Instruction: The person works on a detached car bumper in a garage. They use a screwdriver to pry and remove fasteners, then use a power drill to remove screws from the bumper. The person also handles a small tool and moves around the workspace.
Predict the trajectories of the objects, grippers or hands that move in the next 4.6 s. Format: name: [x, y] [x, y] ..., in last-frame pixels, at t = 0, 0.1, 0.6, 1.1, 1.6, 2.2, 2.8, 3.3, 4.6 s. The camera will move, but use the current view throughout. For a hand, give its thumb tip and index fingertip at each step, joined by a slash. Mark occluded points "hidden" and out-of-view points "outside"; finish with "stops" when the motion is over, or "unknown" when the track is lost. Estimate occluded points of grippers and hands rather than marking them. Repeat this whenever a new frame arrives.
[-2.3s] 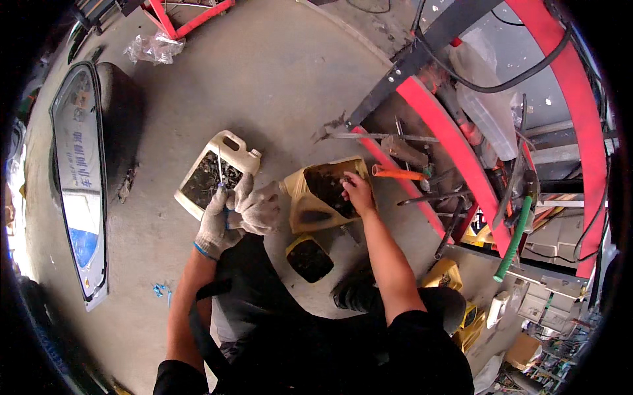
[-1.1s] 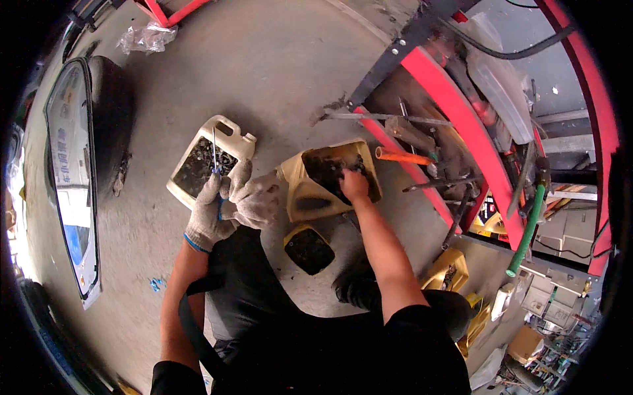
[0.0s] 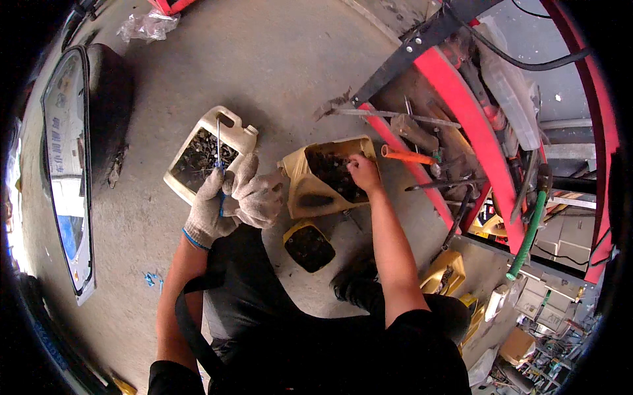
blue-handled screwdriver: [220, 160] [219, 161] [213, 164] [217, 165] [207, 166] [220, 165] [227, 171] hidden hidden
loose grey work glove: [256, 195] [256, 195] [251, 196] [251, 202] [244, 201] [254, 203] [253, 217] outside hidden
left hand: [215, 171]/[233, 179] [215, 170]/[234, 179] [208, 174]/[225, 182] [209, 172]/[218, 194] [202, 172]/[223, 179] [212, 172]/[226, 187] [225, 180]/[232, 199] outside unknown
right hand: [349, 164]/[350, 158] [359, 166]/[361, 160] [339, 163]/[340, 156] [336, 169]/[341, 165] [315, 165]/[324, 159] [349, 163]/[357, 162] [346, 153]/[353, 158] [517, 353]/[501, 320] unknown

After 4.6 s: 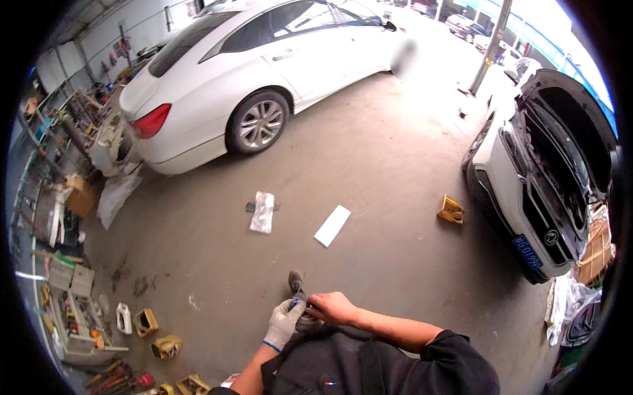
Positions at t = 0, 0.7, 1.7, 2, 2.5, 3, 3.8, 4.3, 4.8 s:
blue-handled screwdriver: [294, 303] [353, 128] [420, 58] [427, 53] [437, 49] [443, 45] [446, 38] [446, 36] [440, 33]
loose grey work glove: [308, 319] [364, 146] [424, 64] [433, 58] [440, 51] [445, 46] [448, 39] [448, 37] [442, 35]
small dark fastener clip: hidden [380, 125] [431, 62] [434, 56] [440, 50] [446, 46] [448, 39] [448, 37] hidden
left hand: [300, 305]/[304, 307] [357, 131]/[356, 137] [422, 59]/[424, 62] [430, 54]/[431, 56] [439, 50]/[440, 51] [444, 45]/[445, 46] [447, 38]/[448, 39] [447, 36]/[447, 37] [441, 34]/[441, 35]
right hand: [307, 311]/[312, 304] [382, 127]/[380, 129] [433, 62]/[430, 62] [435, 56]/[435, 56] [441, 50]/[441, 49] [446, 46]/[446, 46] [448, 39]/[449, 39] [448, 37]/[448, 37] [443, 33]/[443, 33]

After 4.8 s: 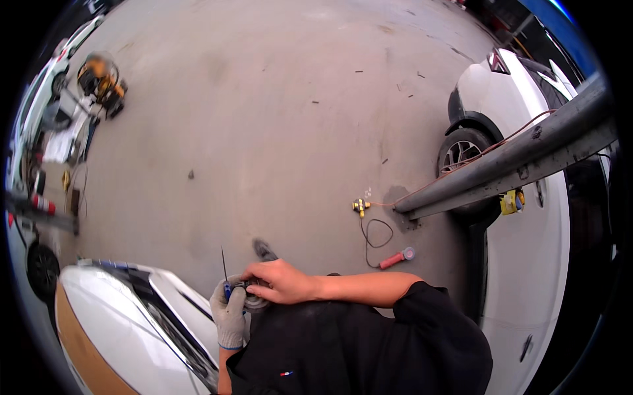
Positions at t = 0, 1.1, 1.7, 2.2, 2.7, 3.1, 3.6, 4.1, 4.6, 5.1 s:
blue-handled screwdriver: [226, 284] [176, 46] [162, 25] [139, 25] [122, 27] [115, 47] [101, 60] [91, 70] [78, 82] [65, 93]
loose grey work glove: [255, 299] [177, 56] [162, 28] [148, 22] [126, 26] [122, 43] [117, 64] [96, 65] [82, 77] [69, 89]
small dark fastener clip: hidden hidden [165, 28] [149, 22] hidden hidden hidden hidden [78, 63] [71, 85]
left hand: [237, 288]/[241, 280] [179, 48]/[181, 51] [162, 24]/[164, 27] [142, 23]/[143, 24] [123, 25]/[124, 27] [117, 45]/[118, 47] [113, 67]/[114, 69] [93, 67]/[94, 69] [87, 78]/[88, 79] [66, 91]/[67, 92]
right hand: [248, 291]/[243, 279] [180, 45]/[185, 49] [165, 27]/[167, 29] [151, 20]/[153, 22] [175, 34]/[179, 33] [153, 29]/[155, 27] [128, 37]/[131, 36] [123, 46]/[126, 44] [78, 63]/[79, 63] [71, 84]/[72, 84]

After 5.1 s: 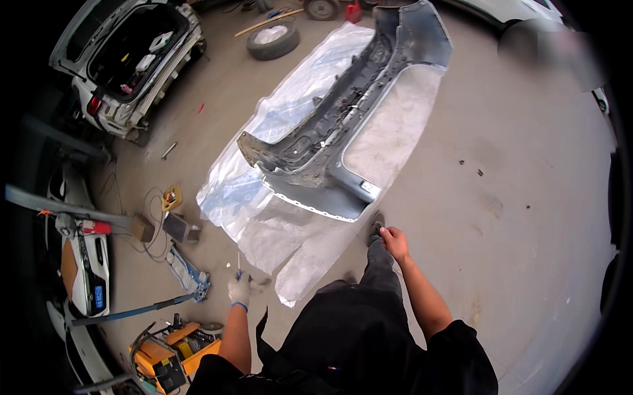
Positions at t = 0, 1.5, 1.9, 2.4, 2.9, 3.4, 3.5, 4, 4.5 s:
blue-handled screwdriver: [239, 270] [232, 133] [228, 136] [226, 140] [225, 141] [221, 143] [221, 142] [223, 141] [209, 135]
loose grey work glove: [257, 284] [242, 149] [240, 148] [239, 149] [238, 150] [234, 150] [234, 150] [235, 151] [217, 156]
small dark fastener clip: [381, 228] [281, 178] stops
left hand: [246, 274]/[248, 276] [239, 135]/[237, 136] [235, 137]/[233, 139] [233, 140]/[236, 140] [233, 140]/[231, 142] [228, 146]/[230, 144] [229, 146]/[230, 143] [229, 142]/[230, 142] [212, 140]/[206, 137]
right hand: [382, 229]/[382, 237] [281, 180]/[284, 181] stops

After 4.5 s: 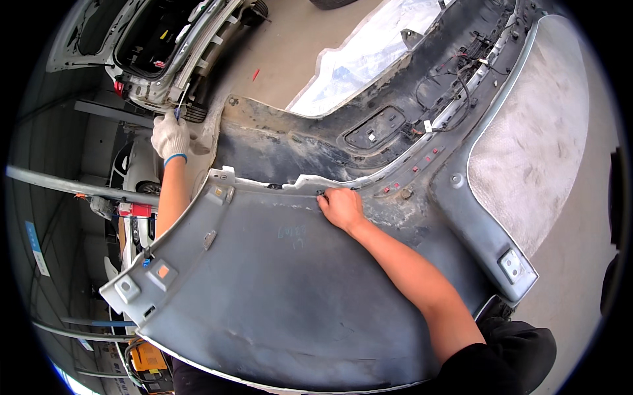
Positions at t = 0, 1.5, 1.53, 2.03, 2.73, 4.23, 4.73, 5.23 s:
blue-handled screwdriver: [178, 111] [203, 97] [203, 97] [202, 100] [205, 101] hidden hidden hidden
loose grey work glove: [199, 146] [214, 137] [213, 137] [212, 140] [214, 141] hidden hidden hidden
left hand: [183, 120]/[176, 115] [212, 102]/[215, 100] [212, 102]/[215, 101] [213, 105]/[216, 104] [211, 108]/[214, 106] unknown
right hand: [320, 199]/[328, 201] [318, 200]/[325, 203] [319, 200]/[326, 204] [320, 203]/[330, 199] [324, 200]/[320, 177] unknown

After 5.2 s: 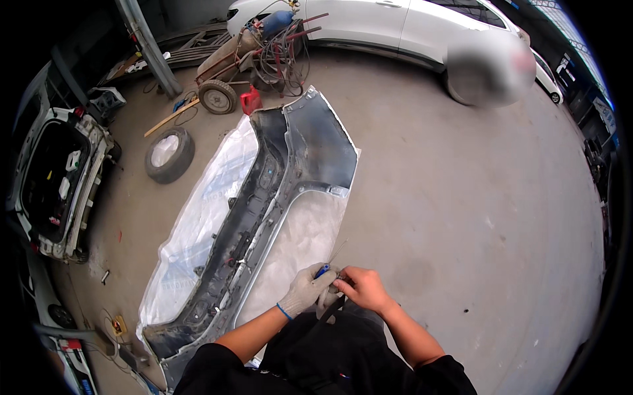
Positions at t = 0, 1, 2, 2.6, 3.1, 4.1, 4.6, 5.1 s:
blue-handled screwdriver: [325, 267] [272, 143] [280, 138] stops
loose grey work glove: [328, 302] [285, 152] stops
small dark fastener clip: [339, 276] [292, 143] [290, 141] [291, 141] [291, 141] [292, 140] hidden hidden
left hand: [331, 274]/[335, 274] [274, 142]/[275, 140] [282, 140]/[284, 140] stops
right hand: [335, 284]/[342, 279] [292, 144]/[295, 146] [291, 142]/[291, 144] stops

